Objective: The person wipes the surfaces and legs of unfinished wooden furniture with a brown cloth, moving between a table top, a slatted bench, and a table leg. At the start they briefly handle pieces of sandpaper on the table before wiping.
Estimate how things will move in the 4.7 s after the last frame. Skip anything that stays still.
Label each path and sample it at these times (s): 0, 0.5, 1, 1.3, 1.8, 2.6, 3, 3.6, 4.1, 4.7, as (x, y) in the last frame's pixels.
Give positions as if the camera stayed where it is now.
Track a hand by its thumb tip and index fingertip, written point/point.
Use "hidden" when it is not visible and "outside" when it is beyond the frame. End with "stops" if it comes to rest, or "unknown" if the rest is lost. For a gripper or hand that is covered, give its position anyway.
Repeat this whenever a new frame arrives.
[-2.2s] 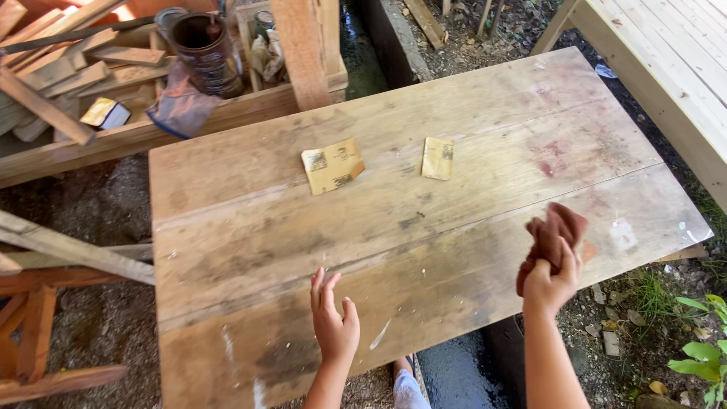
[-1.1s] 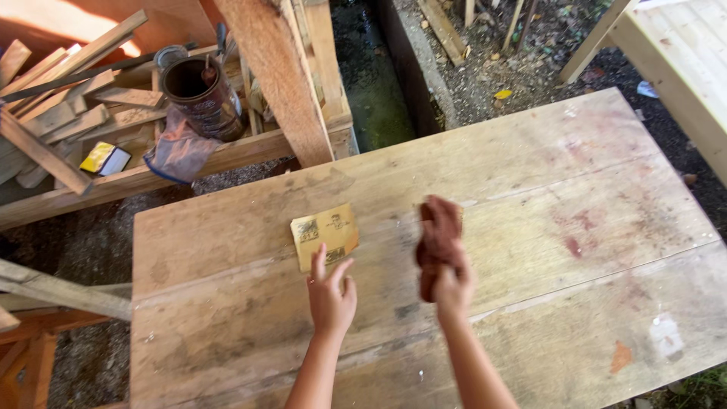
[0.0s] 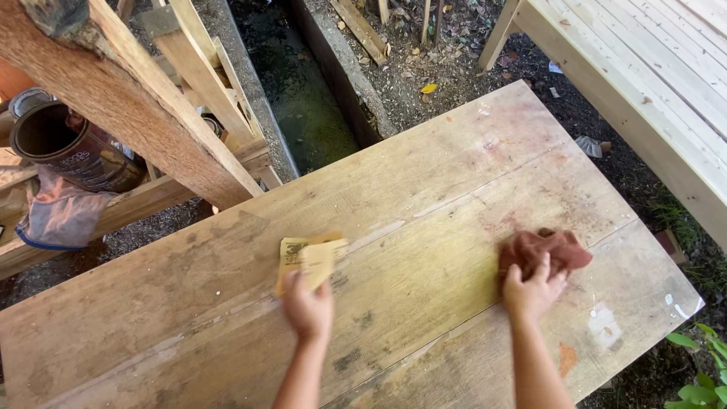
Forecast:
brown cloth: (543, 252) (191, 318) (376, 268) (104, 379) (219, 335) (155, 388) outside outside (274, 337) (261, 266)
large tan sandpaper sheet: (304, 264) (103, 370) outside outside outside outside outside outside outside outside
small black sandpaper with tan backing: (321, 261) (75, 367) outside outside outside outside outside outside outside outside
left hand: (322, 279)/(311, 275) (103, 380)/(102, 386) outside outside outside outside outside outside outside outside
right hand: (517, 265)/(550, 249) (236, 315)/(211, 303) (347, 297)/(370, 265) outside/(88, 393) (220, 362)/(213, 330) outside/(142, 396) outside outside (289, 346)/(280, 323) (252, 303)/(254, 267)

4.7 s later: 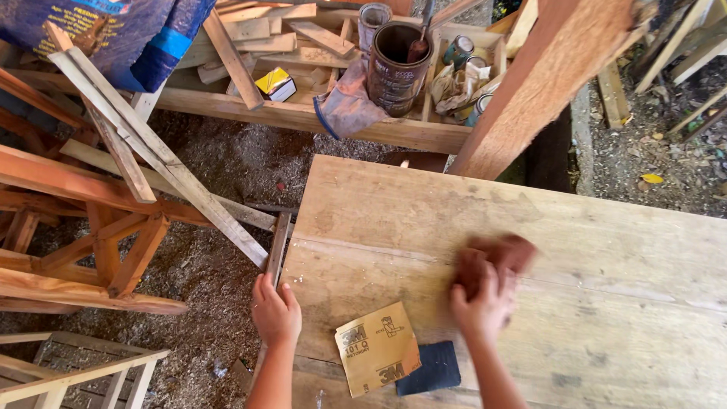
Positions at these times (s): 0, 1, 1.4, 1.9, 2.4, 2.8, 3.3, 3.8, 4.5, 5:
brown cloth: (492, 264) (513, 217) (235, 226) (410, 170) (264, 281) outside outside outside outside outside
left hand: (284, 286)/(267, 275) (293, 292)/(268, 276) (287, 294)/(257, 281) (291, 286)/(263, 274) (226, 328)/(207, 319) (181, 323)/(166, 305) (393, 371)/(399, 349) outside (500, 354)/(499, 323) (502, 360)/(497, 327)
right hand: (460, 287)/(487, 262) (491, 234)/(508, 214) (263, 231)/(247, 212) (395, 196)/(402, 168) (275, 317)/(260, 289) outside outside outside outside outside

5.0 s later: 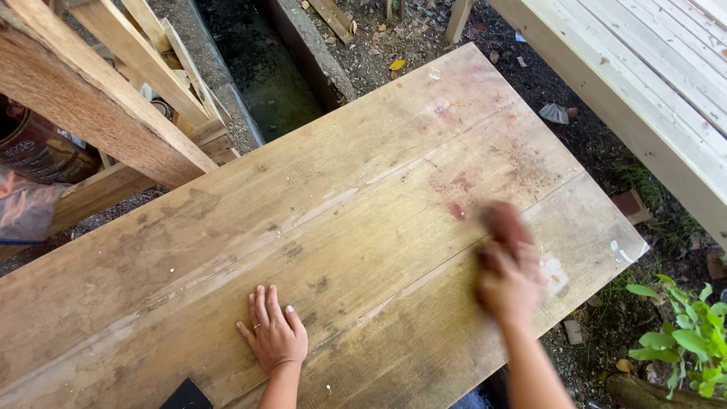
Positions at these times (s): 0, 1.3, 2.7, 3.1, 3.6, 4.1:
brown cloth: (501, 244) (245, 235) (213, 220) (162, 256) (337, 146) (504, 232)
left hand: (288, 306)/(269, 284) (214, 314)/(201, 297) (226, 292)/(200, 278) (239, 304)/(213, 297) (236, 295)/(207, 279) (373, 269)/(355, 245)
right hand: (486, 265)/(487, 249) (215, 252)/(215, 231) (216, 235)/(212, 221) (144, 299)/(131, 280) (315, 160)/(316, 140) (471, 237)/(482, 216)

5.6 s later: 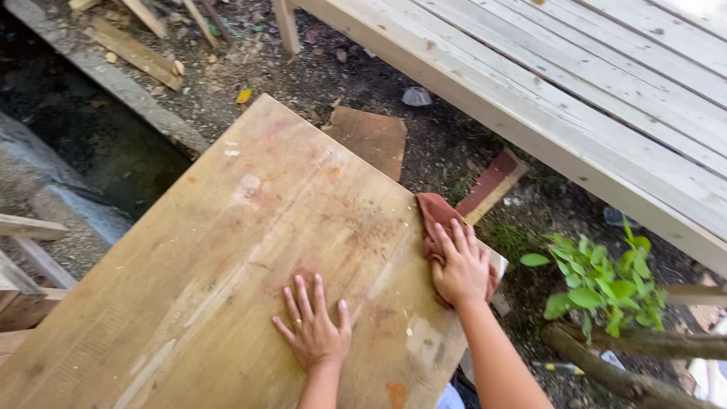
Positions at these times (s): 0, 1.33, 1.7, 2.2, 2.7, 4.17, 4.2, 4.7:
brown cloth: (451, 242) (276, 241) (333, 119) (158, 286) (257, 116) (285, 119) (292, 122) (319, 209)
left hand: (341, 307)/(315, 279) (224, 304)/(195, 292) (226, 304)/(199, 292) (235, 300)/(186, 303) (222, 301)/(180, 307) (213, 288)/(177, 288) (212, 287)/(177, 287) (220, 306)/(182, 299)
right hand: (434, 260)/(438, 227) (268, 273)/(243, 252) (321, 128)/(317, 119) (155, 322)/(126, 315) (238, 125)/(225, 105) (279, 137)/(270, 113) (288, 137)/(279, 113) (306, 234)/(294, 206)

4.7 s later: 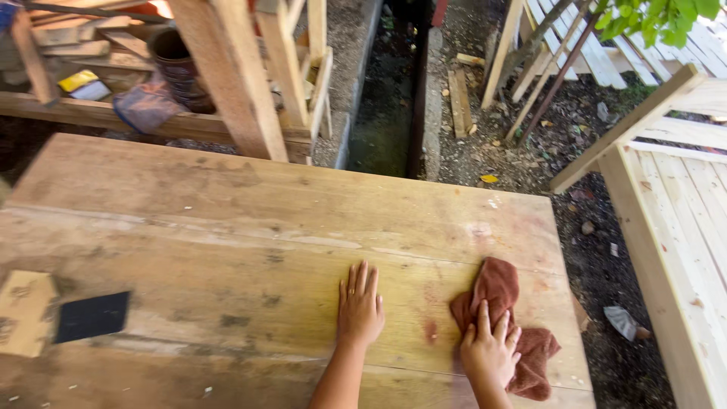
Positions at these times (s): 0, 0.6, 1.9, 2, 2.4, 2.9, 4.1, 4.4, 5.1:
brown cloth: (500, 324) (238, 354) outside outside outside outside outside outside outside
left hand: (382, 294)/(374, 264) outside/(89, 394) outside outside outside outside outside outside outside
right hand: (469, 325)/(485, 300) (215, 388)/(207, 351) outside outside outside outside outside outside outside

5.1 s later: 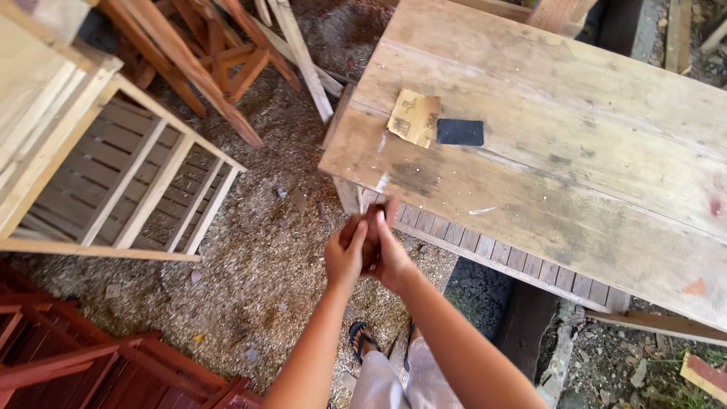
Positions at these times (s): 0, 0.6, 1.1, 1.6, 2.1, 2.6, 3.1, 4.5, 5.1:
brown cloth: (368, 235) (394, 264) (365, 200) (410, 177) (375, 223) (421, 205) (440, 186) (363, 187) (369, 192)
left hand: (363, 225)/(363, 229) (354, 279)/(352, 274) (338, 218)/(333, 214) (351, 204)/(334, 201) (361, 214)/(365, 213) (369, 214)/(375, 213) (371, 209)/(377, 205) (351, 221)/(352, 214) (345, 222)/(346, 215)
right hand: (381, 214)/(360, 222) (390, 261)/(394, 255) (354, 207)/(363, 188) (406, 187)/(401, 168) (381, 231)/(374, 220) (420, 215)/(420, 201) (436, 200)/(438, 186) (373, 196)/(362, 187) (377, 191)/(366, 181)

